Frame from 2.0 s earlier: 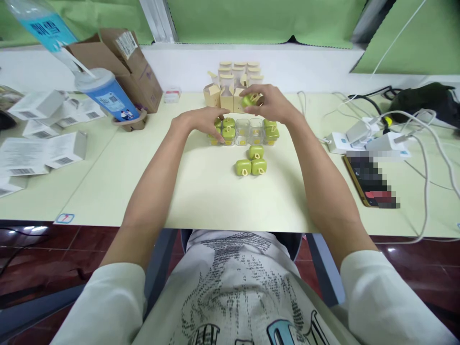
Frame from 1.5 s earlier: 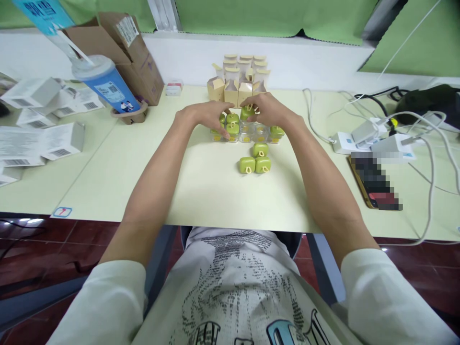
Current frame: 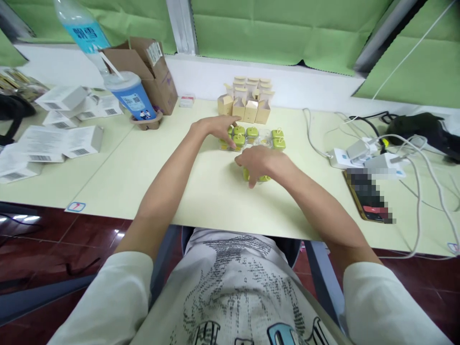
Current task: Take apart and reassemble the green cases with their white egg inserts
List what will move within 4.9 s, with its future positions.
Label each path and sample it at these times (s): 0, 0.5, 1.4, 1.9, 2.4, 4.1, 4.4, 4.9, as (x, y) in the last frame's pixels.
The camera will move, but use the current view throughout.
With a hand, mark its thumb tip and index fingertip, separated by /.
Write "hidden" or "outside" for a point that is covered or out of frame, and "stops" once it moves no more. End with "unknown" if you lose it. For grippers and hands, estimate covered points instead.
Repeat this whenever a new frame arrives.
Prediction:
green case with loop: (247, 173) (257, 124) (253, 132) (253, 136) (252, 140) stops
green case with loop: (264, 160) (264, 160) (264, 160) (264, 160) (264, 160) (266, 112) (278, 94) (268, 124)
right hand: (254, 184)/(244, 171) (255, 134)/(248, 123) (253, 140)/(249, 131) (252, 144)/(247, 135) (252, 144)/(252, 141) (265, 119)/(261, 105) (271, 92)/(263, 89) (260, 134)/(260, 120)

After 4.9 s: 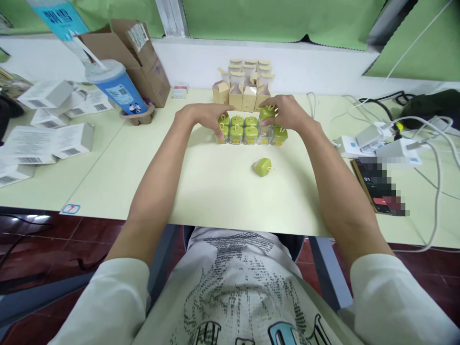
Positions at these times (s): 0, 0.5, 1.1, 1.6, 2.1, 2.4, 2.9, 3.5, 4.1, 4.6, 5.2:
green case with loop: (267, 113) (266, 118) (265, 121) stops
green case with loop: (263, 167) (263, 167) (263, 167) (263, 167) (263, 167) (265, 168) (282, 100) (266, 126) (265, 131) stops
left hand: (226, 142)/(239, 109) (225, 141)/(239, 109) (225, 142)/(238, 108) (229, 143)/(234, 107) (225, 141)/(236, 108) (225, 141)/(237, 108) (223, 142)/(236, 108) (223, 144)/(234, 108) (228, 145)/(231, 108) (223, 144)/(233, 110) (218, 105)/(214, 92)
right hand: (258, 125)/(258, 109) (261, 129)/(257, 113) (265, 126)/(263, 121) (263, 127)/(265, 121) (268, 124)/(267, 114) (260, 169)/(259, 156) (273, 90)/(267, 94) (267, 133)/(261, 122) (264, 141)/(261, 130) (260, 140)/(266, 133) (279, 94)/(281, 97)

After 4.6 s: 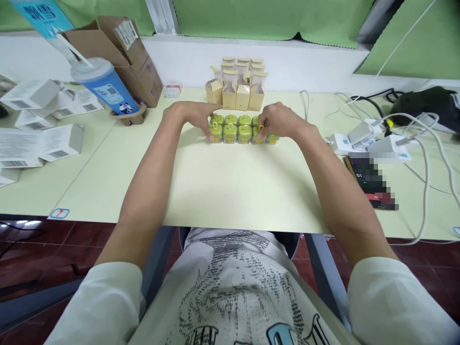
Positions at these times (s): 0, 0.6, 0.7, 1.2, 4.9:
left hand: (216, 144)/(226, 109) (211, 104)/(206, 91) (204, 86)/(204, 89) (206, 94)/(217, 106) (206, 102)/(215, 106)
right hand: (254, 139)/(260, 132) (271, 92)/(274, 96) (283, 85)/(283, 94) (259, 115)/(258, 105) (272, 121)/(283, 101)

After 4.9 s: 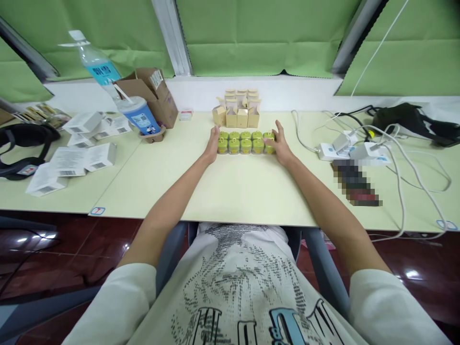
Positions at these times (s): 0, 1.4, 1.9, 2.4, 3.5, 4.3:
left hand: (214, 122)/(221, 125) (217, 123)/(223, 124) (219, 122)/(224, 125) (221, 123)/(226, 127) (214, 142)/(218, 141) (211, 142)/(217, 140)

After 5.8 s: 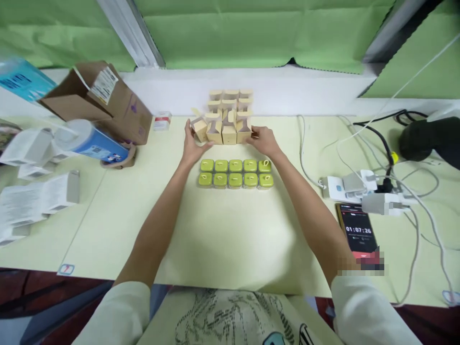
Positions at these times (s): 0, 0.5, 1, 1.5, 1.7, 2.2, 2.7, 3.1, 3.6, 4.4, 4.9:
small open tan carton: (200, 129) (198, 130) (199, 117) (204, 112) stops
left hand: (216, 142)/(190, 119) (209, 139)/(194, 125) (203, 124)/(194, 118) (196, 121)/(194, 124) (182, 139)/(186, 142) (210, 189)/(197, 148) (218, 190)/(200, 148) (204, 171)/(198, 143) (197, 166)/(203, 145) (209, 193)/(202, 144) (211, 192)/(205, 145)

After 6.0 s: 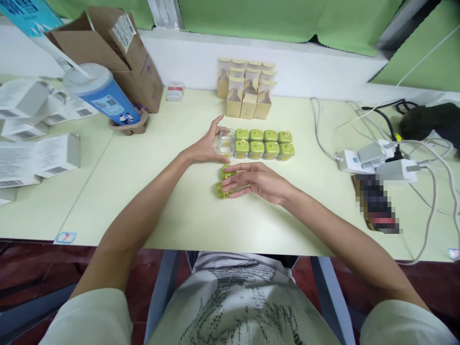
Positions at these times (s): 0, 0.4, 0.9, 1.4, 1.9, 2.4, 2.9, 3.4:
green case with loop: (257, 135) (257, 135) (257, 135) (257, 135) (257, 135) (257, 135) (256, 135) (270, 151)
green case with loop: (257, 148) (257, 148) (257, 148) (257, 148) (257, 148) (257, 148) (257, 148) (275, 169)
green case with loop: (242, 134) (242, 134) (241, 134) (247, 163) (245, 177) stops
green case with loop: (241, 147) (241, 147) (243, 148) (251, 180) (248, 197) stops
left hand: (229, 166)/(224, 113) (236, 165)/(237, 103) (240, 162)/(247, 112) (237, 164)/(242, 107) (225, 161)/(237, 110) (241, 164)/(251, 118) (258, 164)/(263, 107) (263, 165)/(263, 110)
right hand: (233, 179)/(226, 174) (250, 126)/(253, 118) (238, 128)/(243, 125) (247, 162)/(249, 159) (255, 178)/(250, 169) (260, 126)/(263, 119) (252, 129)/(259, 128) (281, 142)/(280, 145)

